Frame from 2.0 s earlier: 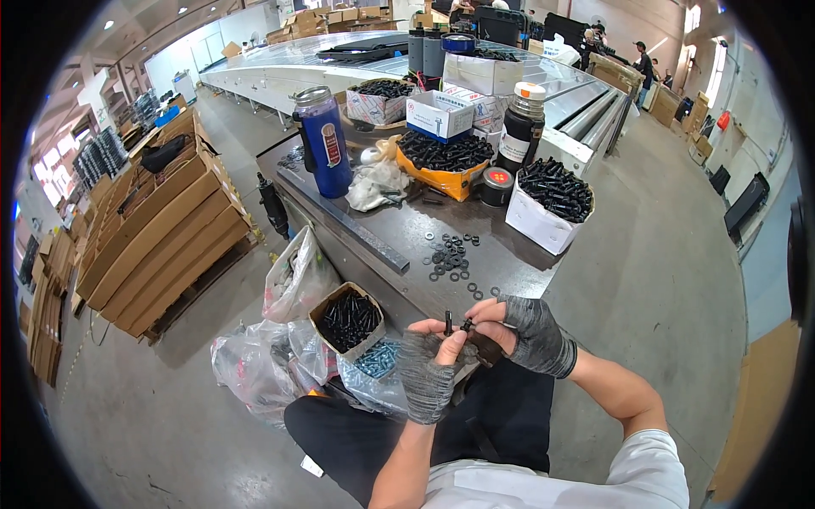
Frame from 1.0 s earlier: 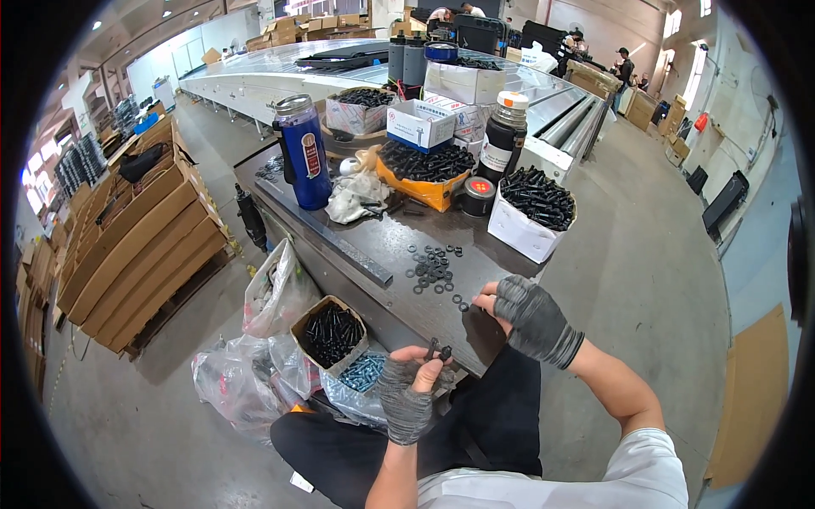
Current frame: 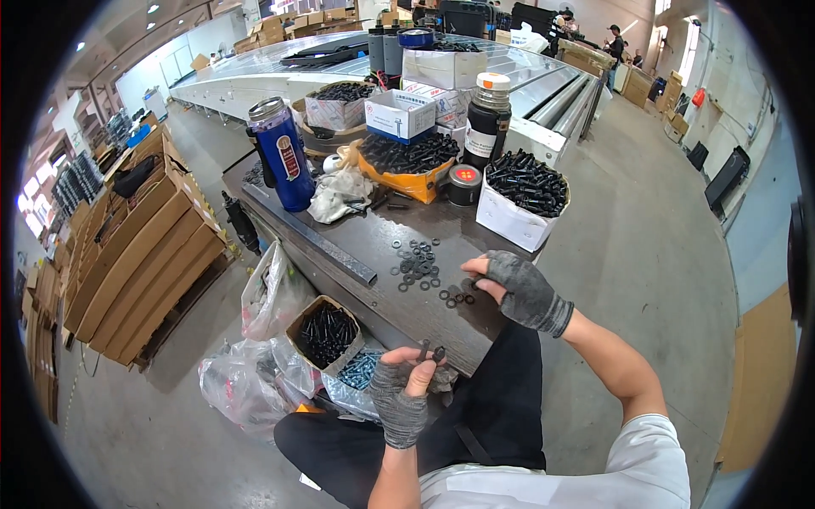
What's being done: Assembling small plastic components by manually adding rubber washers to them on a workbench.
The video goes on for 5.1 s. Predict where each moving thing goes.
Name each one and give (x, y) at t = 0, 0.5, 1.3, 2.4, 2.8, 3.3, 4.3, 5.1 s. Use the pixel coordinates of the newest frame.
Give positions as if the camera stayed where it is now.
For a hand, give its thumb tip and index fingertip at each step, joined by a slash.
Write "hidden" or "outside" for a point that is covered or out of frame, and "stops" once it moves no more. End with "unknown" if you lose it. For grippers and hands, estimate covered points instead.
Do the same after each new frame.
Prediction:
small bunch of black plastic pins: (432, 352) (431, 355) (440, 357) (455, 353) (448, 349) (443, 336) (426, 349) (441, 350)
few black rubber washers: (467, 289) (471, 303) (493, 337) (442, 345) (436, 337) (433, 331) hidden hidden
left hand: (430, 362)/(418, 353) (430, 365)/(416, 355) (438, 367)/(425, 357) (458, 364)/(448, 355) (445, 361)/(440, 353) (441, 346)/(436, 338) (421, 362)/(413, 352) (440, 362)/(434, 354)
right hand: (481, 288)/(470, 278) (488, 339)/(479, 307) (505, 341)/(493, 334) (455, 334)/(449, 329) (451, 328)/(446, 325) (453, 325)/(449, 318) (467, 306)/(464, 293) (442, 334)/(437, 331)

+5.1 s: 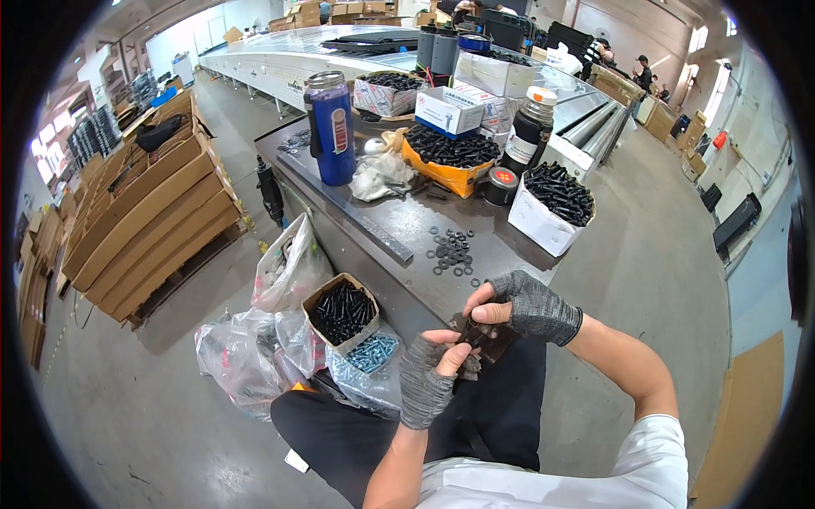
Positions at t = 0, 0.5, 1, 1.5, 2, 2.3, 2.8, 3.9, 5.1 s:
small bunch of black plastic pins: (469, 333) (461, 340) (420, 391) (361, 369) (360, 306) hidden hidden hidden hidden
left hand: (466, 345)/(460, 338) (452, 347)/(449, 343) (426, 394)/(420, 386) (371, 378)/(367, 367) (367, 376)/(367, 367) (374, 371)/(375, 364) (386, 380)/(386, 372) (391, 379)/(389, 370) (439, 284)/(431, 263)
right hand: (473, 316)/(466, 315) (464, 328)/(452, 325) (428, 392)/(421, 382) (363, 360)/(357, 354) (361, 309)/(355, 304) (358, 303)/(356, 297) (445, 200)/(445, 185) (428, 209)/(428, 202) (457, 274)/(443, 252)

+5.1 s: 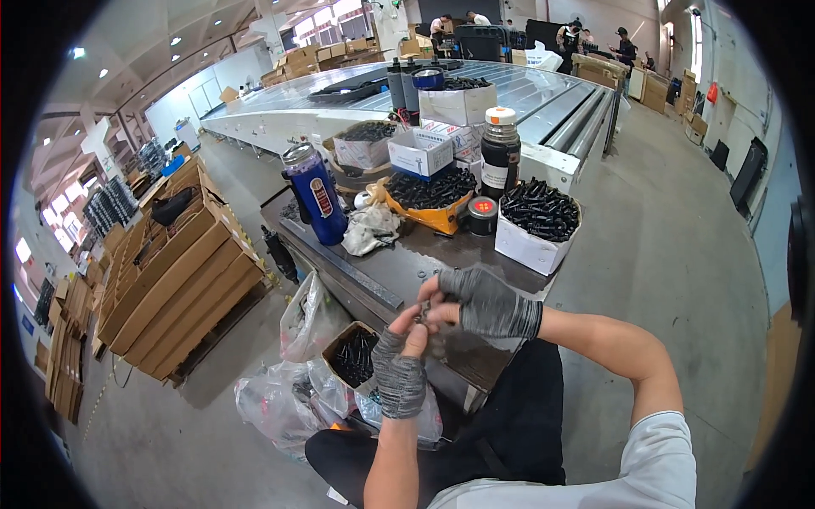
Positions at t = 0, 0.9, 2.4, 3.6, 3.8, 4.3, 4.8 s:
small bunch of black plastic pins: (423, 312) (437, 319) (441, 343) (447, 325) (444, 321) (430, 326) (404, 319)
few black rubber washers: hidden hidden (460, 296) (455, 312) (447, 311) (436, 319) hidden
left hand: (425, 326)/(419, 308) (427, 322)/(419, 314) (432, 348)/(422, 341) (436, 329)/(430, 325) (432, 325)/(427, 320) (412, 324)/(408, 320) (393, 331)/(396, 328)
right hand: (439, 315)/(425, 297) (468, 269)/(455, 252) (470, 298)/(464, 290) (463, 308)/(460, 306) (451, 308)/(448, 307) (444, 313)/(437, 309) (460, 310)/(456, 298)

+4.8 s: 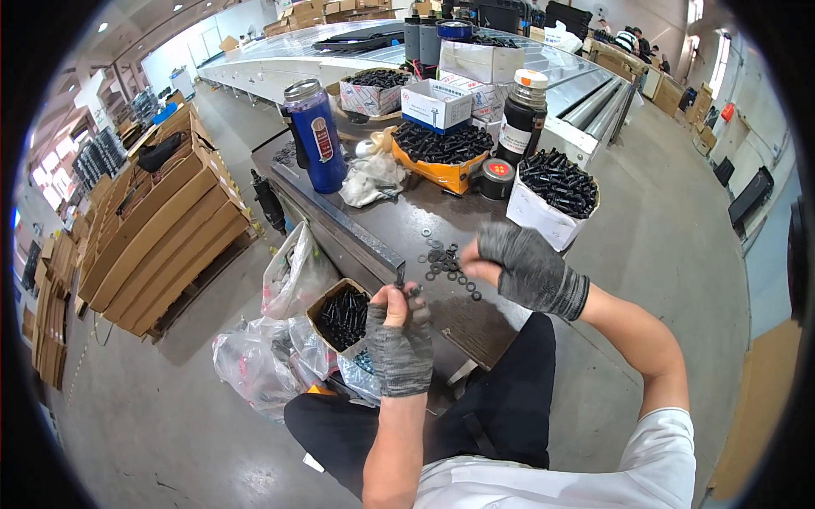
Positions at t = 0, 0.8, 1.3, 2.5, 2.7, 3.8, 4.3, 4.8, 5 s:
small bunch of black plastic pins: (405, 280) (415, 325) (427, 334) (419, 321) (422, 322) (375, 365) (374, 313) hidden hidden
few black rubber washers: hidden (489, 314) (511, 334) (420, 316) hidden hidden hidden hidden hidden
left hand: (392, 293)/(395, 289) (399, 330)/(398, 326) (412, 339)/(409, 333) (405, 329)/(409, 324) (407, 331)/(411, 326) (385, 372)/(379, 355) (386, 368)/(387, 359) stops
right hand: (470, 276)/(467, 262) (508, 336)/(496, 309) (524, 337)/(513, 332) (438, 327)/(433, 318) (430, 311)/(425, 298) (377, 359)/(371, 353) (384, 311)/(376, 311) (373, 306)/(360, 302) (387, 272)/(377, 267)

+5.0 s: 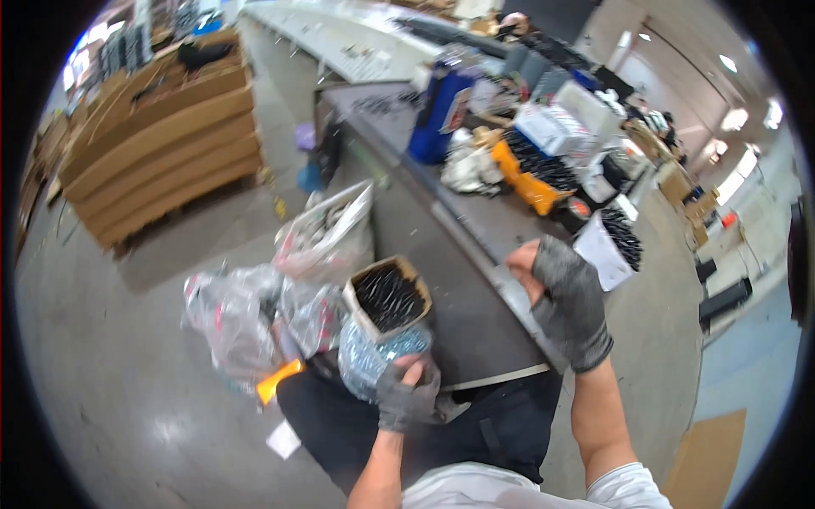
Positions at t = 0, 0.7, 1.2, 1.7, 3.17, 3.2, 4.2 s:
small bunch of black plastic pins: hidden hidden hidden (537, 264) (527, 336) (531, 336) (539, 346)
few black rubber washers: hidden hidden hidden hidden (567, 352) (568, 353) (545, 337)
left hand: (418, 366)/(417, 358) (429, 371)/(430, 365) (481, 295)/(475, 274) (525, 272)/(520, 259) (522, 344)/(514, 332) (525, 345)/(517, 333) (528, 349)/(528, 342)
right hand: (517, 267)/(514, 259) (484, 186)/(480, 180) (518, 207)/(503, 192) (555, 272)/(542, 256) (569, 359)/(572, 347) (570, 359)/(572, 348) (561, 337)/(545, 336)

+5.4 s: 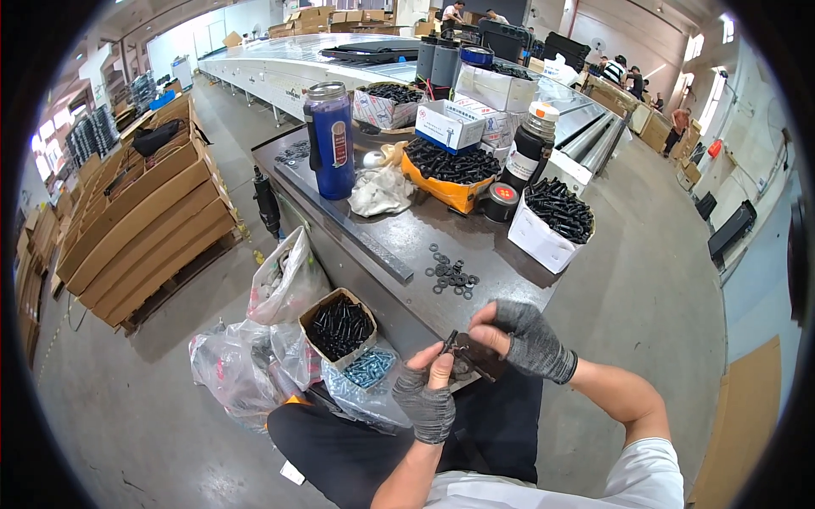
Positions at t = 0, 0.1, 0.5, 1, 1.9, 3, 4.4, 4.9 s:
small bunch of black plastic pins: (452, 342) (450, 341) (446, 346) (444, 350) (465, 354) (444, 349) (353, 327) (368, 327)
few black rubber washers: hidden hidden (476, 282) (491, 308) (506, 344) (450, 342) hidden hidden
left hand: (447, 355)/(439, 347) (444, 353)/(437, 345) (440, 356)/(433, 349) (438, 360)/(432, 352) (460, 364)/(452, 354) (438, 361)/(435, 352) (396, 373)/(395, 361) (408, 377)/(411, 370)
right hand: (476, 335)/(471, 328) (485, 306)/(481, 295) (488, 285)/(488, 277) (502, 318)/(496, 309) (512, 348)/(507, 336) (461, 343)/(458, 334) (358, 330)/(355, 322) (371, 329)/(369, 327)

